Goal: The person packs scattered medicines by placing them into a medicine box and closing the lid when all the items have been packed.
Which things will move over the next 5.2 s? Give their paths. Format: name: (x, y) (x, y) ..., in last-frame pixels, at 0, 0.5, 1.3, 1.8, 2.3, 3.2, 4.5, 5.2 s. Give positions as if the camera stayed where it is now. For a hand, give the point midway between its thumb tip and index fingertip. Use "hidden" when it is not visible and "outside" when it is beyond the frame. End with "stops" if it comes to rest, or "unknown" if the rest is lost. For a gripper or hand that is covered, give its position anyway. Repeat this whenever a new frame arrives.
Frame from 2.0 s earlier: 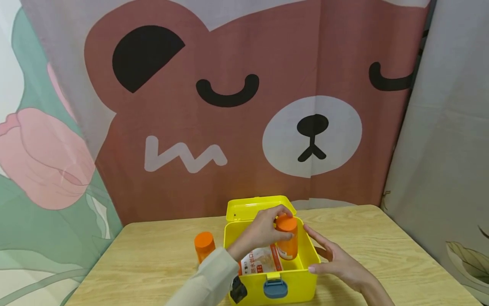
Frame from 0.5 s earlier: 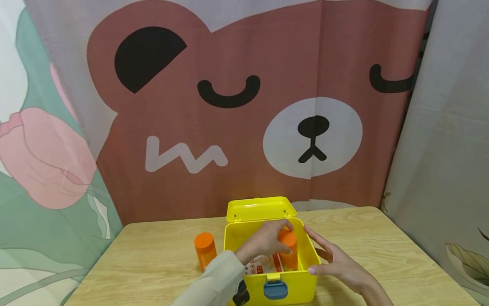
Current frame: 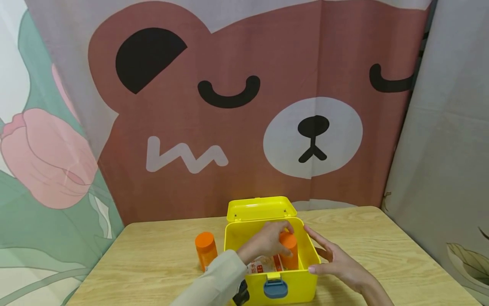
left hand: (296, 246) (296, 244) (295, 242) (288, 233) (272, 220) (240, 209) (213, 209) (206, 215)

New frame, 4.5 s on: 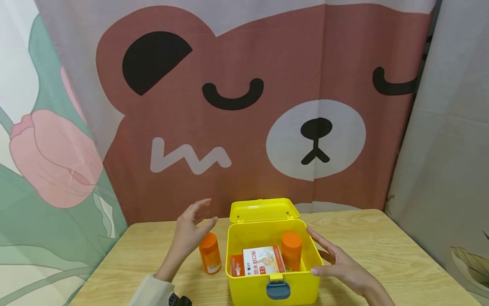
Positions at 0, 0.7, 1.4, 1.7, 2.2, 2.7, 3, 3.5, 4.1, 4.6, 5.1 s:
left hand: (216, 210) (209, 216) (206, 222) (206, 224) (207, 227) (210, 233) (210, 235) (213, 241) (214, 242) (213, 242) (209, 240)

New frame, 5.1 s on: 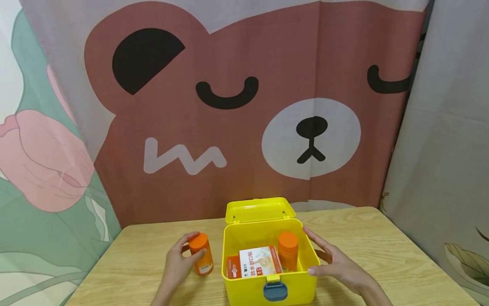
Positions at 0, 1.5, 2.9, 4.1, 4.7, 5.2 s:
orange medicine bottle: (201, 253) (202, 228) (234, 216) (275, 232) (288, 244) (293, 249)
left hand: (205, 241) (206, 217) (238, 204) (281, 218) (296, 229) (302, 239)

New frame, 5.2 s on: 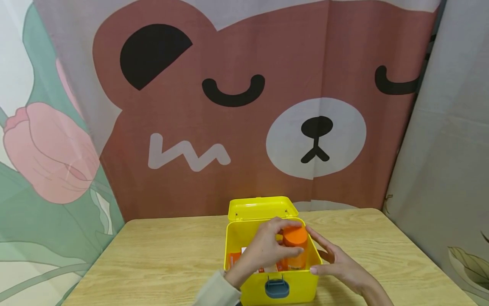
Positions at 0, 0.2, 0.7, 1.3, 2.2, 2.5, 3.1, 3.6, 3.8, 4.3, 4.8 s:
orange medicine bottle: (296, 247) (297, 249) (298, 252) (299, 255) (301, 259) stops
left hand: (306, 238) (307, 242) (308, 250) (308, 258) (307, 262) (306, 263) (260, 220) (222, 206) (224, 210) (229, 214) (230, 214)

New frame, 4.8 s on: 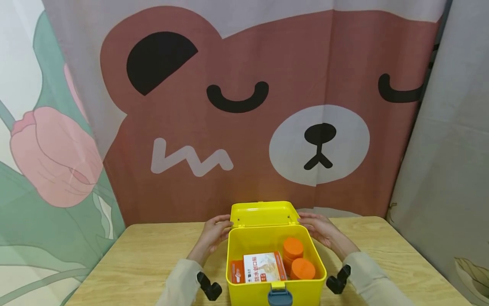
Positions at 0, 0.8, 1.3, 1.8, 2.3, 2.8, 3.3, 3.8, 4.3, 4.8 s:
yellow medicine box with hinged lid: (274, 263) (273, 254) (273, 252) (273, 252) (273, 252) (274, 253) (273, 254) (274, 257) (275, 261) (275, 265)
left hand: (232, 220) (233, 214) (233, 212) (232, 212) (232, 212) (231, 213) (230, 214) (230, 211) (232, 220) (233, 232)
right hand: (301, 217) (301, 210) (302, 209) (303, 210) (304, 211) (306, 211) (311, 209) (315, 208) (316, 216) (316, 231)

